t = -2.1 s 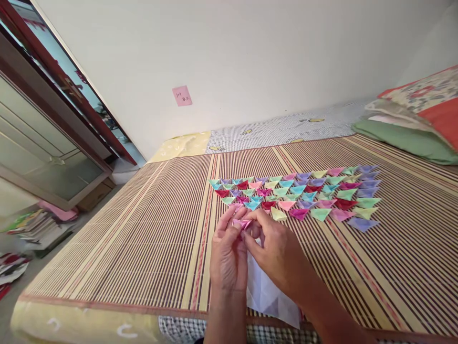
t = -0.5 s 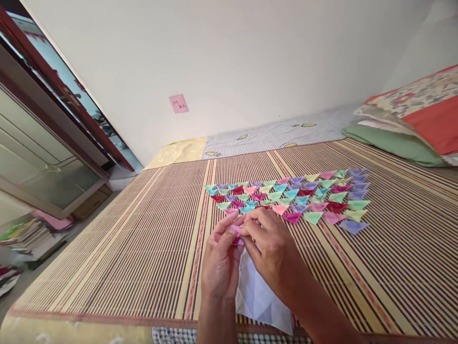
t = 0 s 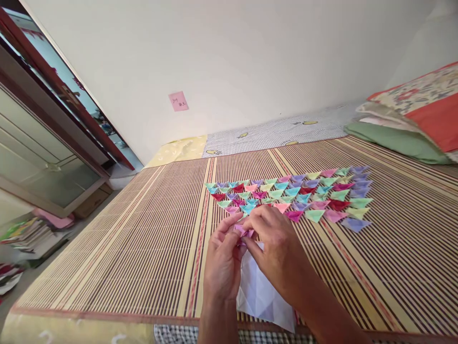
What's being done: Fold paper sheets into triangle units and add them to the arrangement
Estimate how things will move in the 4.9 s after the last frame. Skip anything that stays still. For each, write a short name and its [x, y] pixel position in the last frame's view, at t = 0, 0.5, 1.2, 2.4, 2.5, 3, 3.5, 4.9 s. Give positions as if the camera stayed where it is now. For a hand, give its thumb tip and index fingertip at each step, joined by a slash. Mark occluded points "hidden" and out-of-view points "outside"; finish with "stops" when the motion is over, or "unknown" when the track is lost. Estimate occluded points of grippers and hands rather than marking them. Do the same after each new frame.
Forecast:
left hand: [244, 225]/[240, 215] [240, 223]/[241, 211] [244, 225]/[241, 212] [237, 226]/[242, 213] [239, 225]/[243, 212] [245, 226]/[248, 213] [246, 226]/[250, 216] [250, 227]/[253, 221]
right hand: [250, 230]/[245, 234] [251, 228]/[251, 239] [253, 229]/[251, 240] [251, 229]/[251, 241] [251, 229]/[250, 242] [249, 227]/[247, 238] [251, 227]/[250, 239] [254, 228]/[257, 240]

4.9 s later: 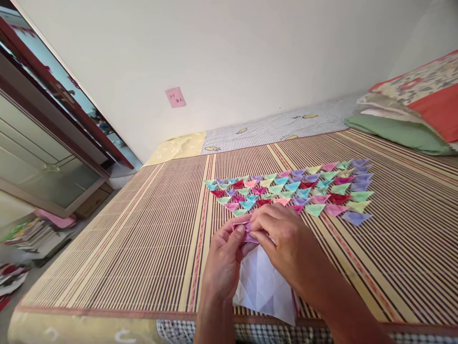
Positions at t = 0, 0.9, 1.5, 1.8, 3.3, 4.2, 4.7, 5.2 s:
pink folded paper triangle: [248, 232] [248, 236] [255, 226] [324, 215] [331, 217] [308, 218] stops
left hand: [249, 223]/[252, 217] [250, 224]/[257, 222] [244, 223]/[244, 220] [244, 221]/[244, 219] [252, 226]/[250, 224] stops
right hand: [253, 224]/[256, 236] [250, 226]/[253, 240] [259, 220]/[261, 231] [325, 209]/[327, 218] [338, 211]/[335, 216] [302, 215]/[303, 209] [301, 213]/[302, 209] [365, 208]/[358, 210]

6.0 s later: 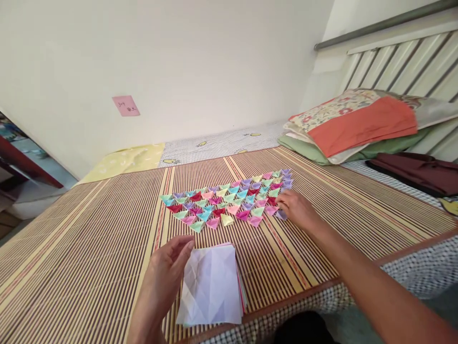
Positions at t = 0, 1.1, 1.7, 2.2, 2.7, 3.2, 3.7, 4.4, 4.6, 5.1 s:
right hand: [281, 201]/[279, 204] [263, 207]/[262, 199] [263, 210]/[263, 202] [240, 214]/[241, 209] [229, 221]/[228, 213] [229, 219]/[228, 212] [231, 216]/[231, 219] [231, 205]/[229, 198] stops

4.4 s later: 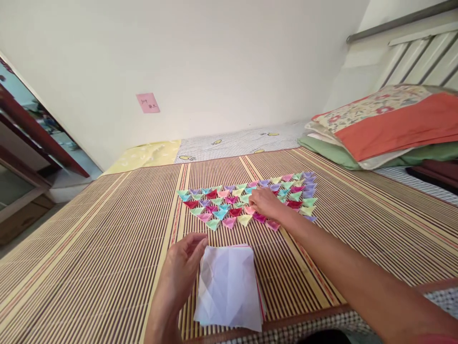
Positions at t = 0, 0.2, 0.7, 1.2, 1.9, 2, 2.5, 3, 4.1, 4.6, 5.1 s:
right hand: [247, 205]/[245, 197] [247, 206]/[246, 199] [245, 208]/[243, 200] [264, 204]/[263, 198] [263, 211]/[262, 204] [268, 208]/[267, 203] [272, 211]/[271, 204] [269, 212]/[268, 204] [282, 210]/[280, 203] [301, 202]/[304, 202] [305, 203]/[306, 199]

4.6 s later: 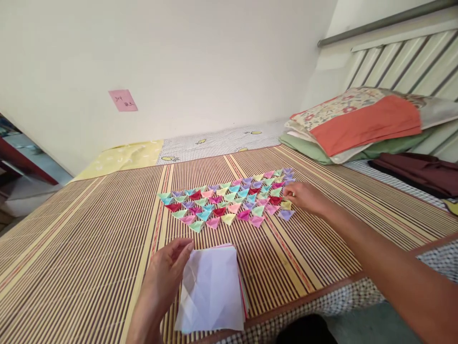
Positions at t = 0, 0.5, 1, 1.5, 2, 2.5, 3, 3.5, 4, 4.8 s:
pale lavender paper sheet: [210, 288] [210, 288] [210, 288] [210, 288] [210, 288] [210, 288] [210, 288] [210, 288] [210, 288] [210, 269]
left hand: [196, 242]/[197, 244] [197, 242]/[196, 245] [198, 243]/[197, 244] [200, 242]/[199, 246] [199, 242]/[198, 247] [199, 242]/[199, 247] [197, 242]/[197, 244] [165, 290]/[172, 283] outside outside
right hand: [282, 198]/[285, 198] [286, 199]/[287, 195] [289, 197]/[290, 193] [288, 200]/[289, 196] [290, 197]/[291, 194] [285, 209]/[287, 208] [285, 206]/[289, 207] [325, 230]/[325, 226] [236, 314]/[228, 296] [212, 300]/[210, 281]

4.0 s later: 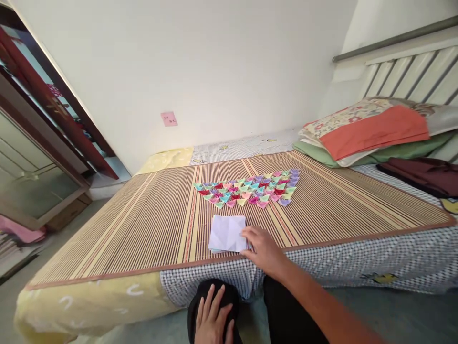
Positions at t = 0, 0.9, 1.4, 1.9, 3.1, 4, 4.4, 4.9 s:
left hand: [223, 319]/[233, 307] [228, 309]/[239, 302] [226, 311]/[237, 304] [225, 311]/[236, 305] [224, 311]/[235, 305] stops
right hand: [243, 249]/[239, 238] [229, 247]/[227, 238] [228, 244]/[227, 234] [228, 242]/[227, 232] unknown

